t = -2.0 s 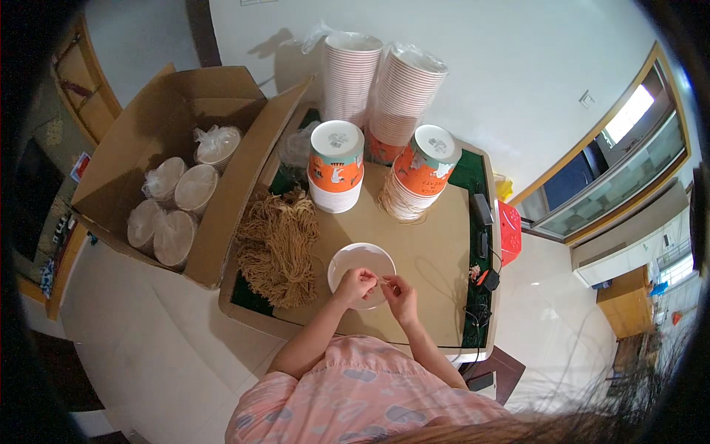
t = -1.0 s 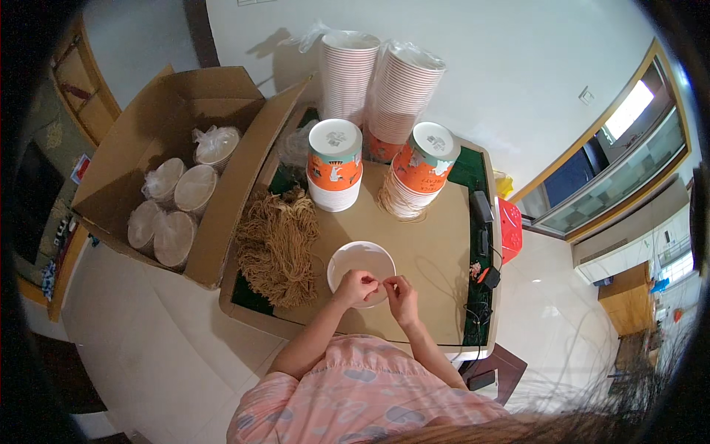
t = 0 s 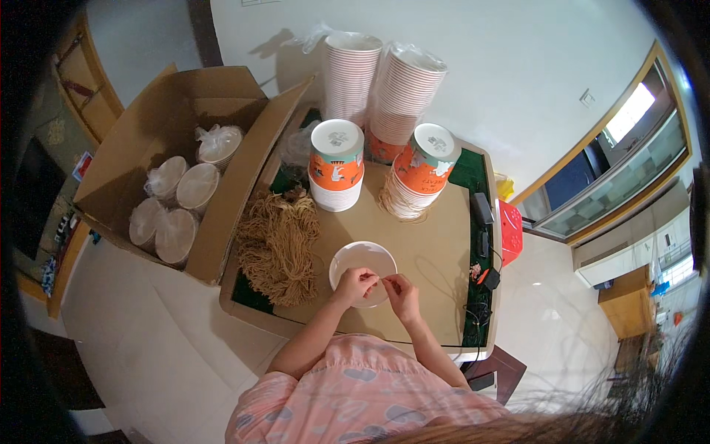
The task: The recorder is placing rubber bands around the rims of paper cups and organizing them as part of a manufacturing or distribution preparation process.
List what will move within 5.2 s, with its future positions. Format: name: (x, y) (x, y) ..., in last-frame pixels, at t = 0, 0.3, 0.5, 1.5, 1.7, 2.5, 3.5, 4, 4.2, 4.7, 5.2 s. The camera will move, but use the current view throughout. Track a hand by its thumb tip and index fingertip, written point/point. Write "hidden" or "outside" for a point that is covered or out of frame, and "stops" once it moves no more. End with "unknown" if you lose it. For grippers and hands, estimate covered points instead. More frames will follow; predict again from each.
orange printed paper bucket: (363, 272) (363, 272) (363, 272) (375, 298) (375, 297) (371, 295) (440, 144) (432, 155) stops
tan string: (380, 281) (380, 283) (386, 278) (394, 288) (396, 289) (369, 266) hidden hidden hidden hidden hidden
left hand: (377, 276)/(376, 280) (374, 276)/(371, 276) (381, 278)/(377, 277) (379, 287)/(378, 289) (382, 289)/(381, 291) (348, 263)/(349, 260) (410, 163)/(408, 161) (367, 269)/(369, 251) (362, 271)/(364, 255) stops
right hand: (387, 283)/(387, 281) (387, 284)/(388, 282) (390, 283)/(391, 279) (408, 293)/(410, 291) (408, 292)/(410, 289) (389, 264)/(386, 265) (470, 171)/(468, 155) (425, 267)/(427, 253) (423, 269)/(427, 253) (423, 270)/(426, 256) (455, 220)/(461, 203)

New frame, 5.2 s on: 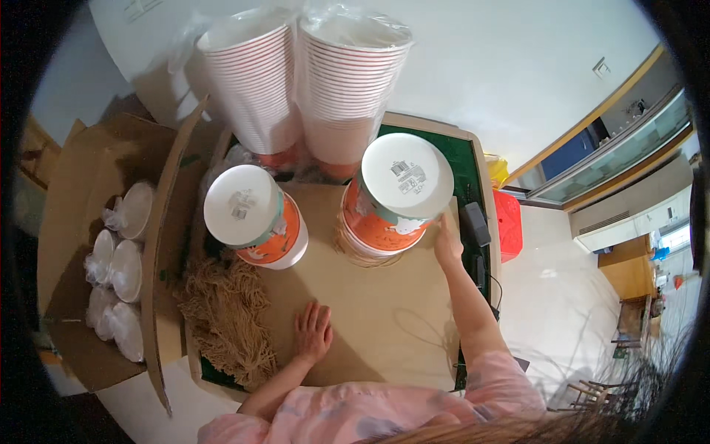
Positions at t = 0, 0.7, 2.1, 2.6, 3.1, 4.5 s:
orange printed paper bucket: (251, 213) (251, 213) (258, 201) (301, 327) (333, 342) (333, 342)
left hand: (330, 331)/(328, 311) (328, 326)/(327, 307) (226, 228)/(229, 226) (223, 277)/(222, 271) (233, 290)/(231, 290) (219, 282)/(220, 285)
right hand: (439, 237)/(446, 214) (437, 314)/(459, 306) (306, 214)/(305, 217) (365, 314)/(360, 307) (383, 359)/(373, 358) (341, 397)/(332, 395)

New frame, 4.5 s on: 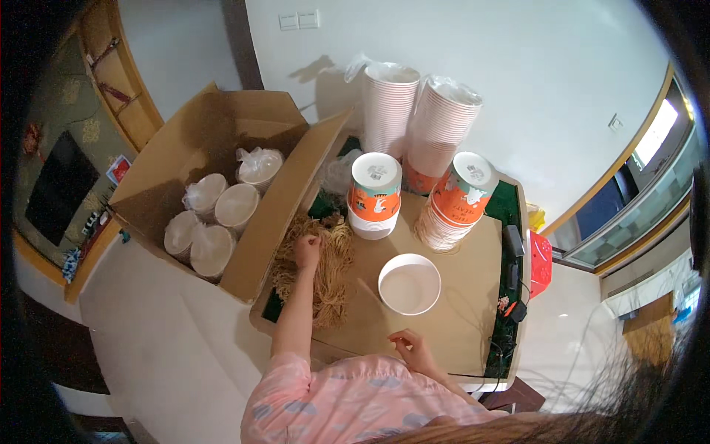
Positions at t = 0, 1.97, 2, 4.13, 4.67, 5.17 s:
orange printed paper bucket: (409, 284) (413, 300) (412, 299) (396, 284) stops
tan string: hidden (441, 331) (439, 332) (422, 297) (433, 329) (433, 332)
left hand: (319, 238)/(316, 242) (400, 291)/(404, 286) (401, 292)/(404, 286) (411, 296)/(414, 290) (411, 296)/(415, 289) (416, 303)/(419, 294)
right hand: (398, 344)/(392, 339) (455, 312)/(452, 313) (445, 313)/(443, 313) (423, 292)/(424, 290) (423, 299)/(424, 298) (422, 302)/(424, 299)

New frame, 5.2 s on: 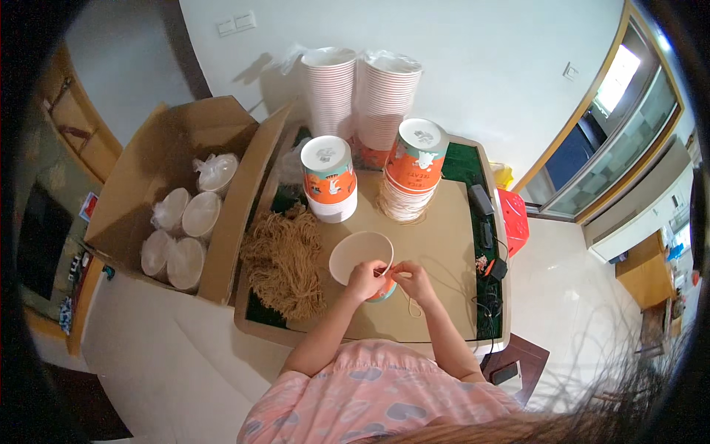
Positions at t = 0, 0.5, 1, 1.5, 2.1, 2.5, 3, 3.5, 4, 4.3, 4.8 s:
tan string: (410, 303) (409, 296) (408, 301) (404, 303) (392, 290) (387, 297) (387, 308) (394, 305) stops
right hand: (393, 275)/(394, 272) (400, 277)/(400, 275) (402, 278)/(400, 270) (397, 291)/(401, 278) (388, 295)/(379, 290) (396, 285)/(392, 277) (392, 285)/(392, 279) (400, 278)/(400, 278) (405, 273)/(404, 266) (405, 272)/(408, 272) (395, 286)/(399, 285)

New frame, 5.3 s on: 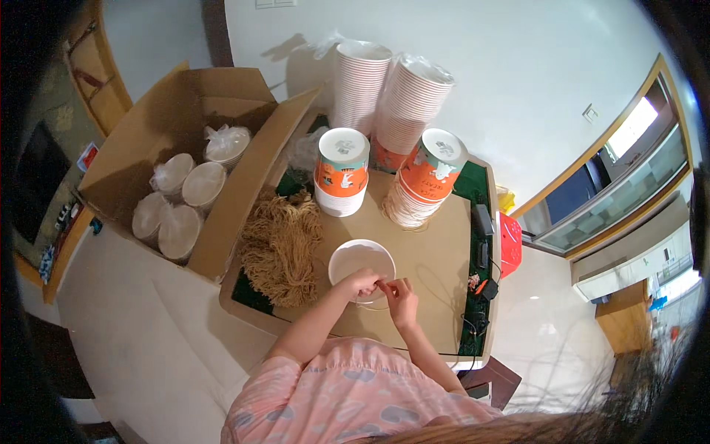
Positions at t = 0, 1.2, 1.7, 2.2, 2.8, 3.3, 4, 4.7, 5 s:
left hand: (383, 277)/(378, 286) (386, 289)/(385, 288) (383, 286)/(380, 285) (385, 288)/(381, 287) (379, 284)/(376, 284) (384, 285)/(380, 288) (388, 296)/(386, 294) (385, 292)/(382, 289) (385, 288)/(380, 287)

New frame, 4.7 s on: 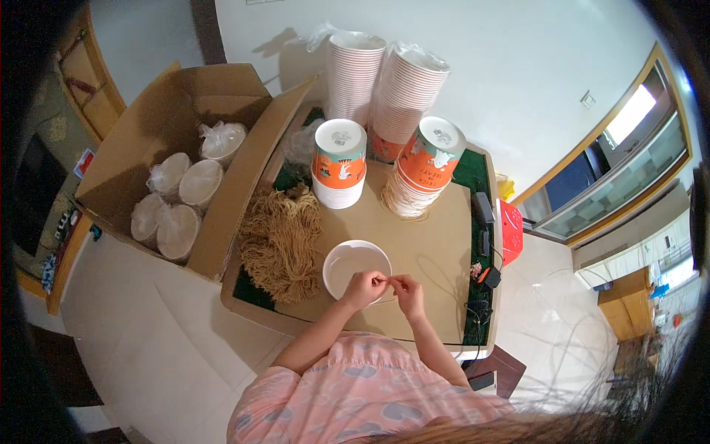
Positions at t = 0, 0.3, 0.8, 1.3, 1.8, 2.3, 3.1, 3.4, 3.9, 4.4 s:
orange printed paper bucket: (357, 272) (356, 272) (356, 271) (355, 271) (355, 273) (356, 275) (354, 275) (354, 275) (356, 273) (369, 263)
tan string: (386, 300) (385, 299) (385, 299) (379, 300) (380, 301) (377, 287) (376, 281) (378, 277) (388, 284) (396, 264)
left hand: (387, 284)/(384, 281) (387, 280)/(382, 279) (387, 282)/(382, 281) (378, 277)/(375, 278) (382, 280)/(381, 277) (375, 278)/(377, 271) (374, 271)/(371, 271) (376, 271)/(373, 270) (386, 286)/(382, 292) (381, 279)/(387, 274)
right hand: (392, 281)/(389, 280) (393, 280)/(389, 282) (392, 280)/(389, 281) (384, 283)/(386, 280) (386, 283)/(387, 282) (384, 280)/(385, 275) (383, 279)/(384, 279) (383, 279)/(385, 278) (390, 284)/(391, 281) (408, 257)/(406, 255)

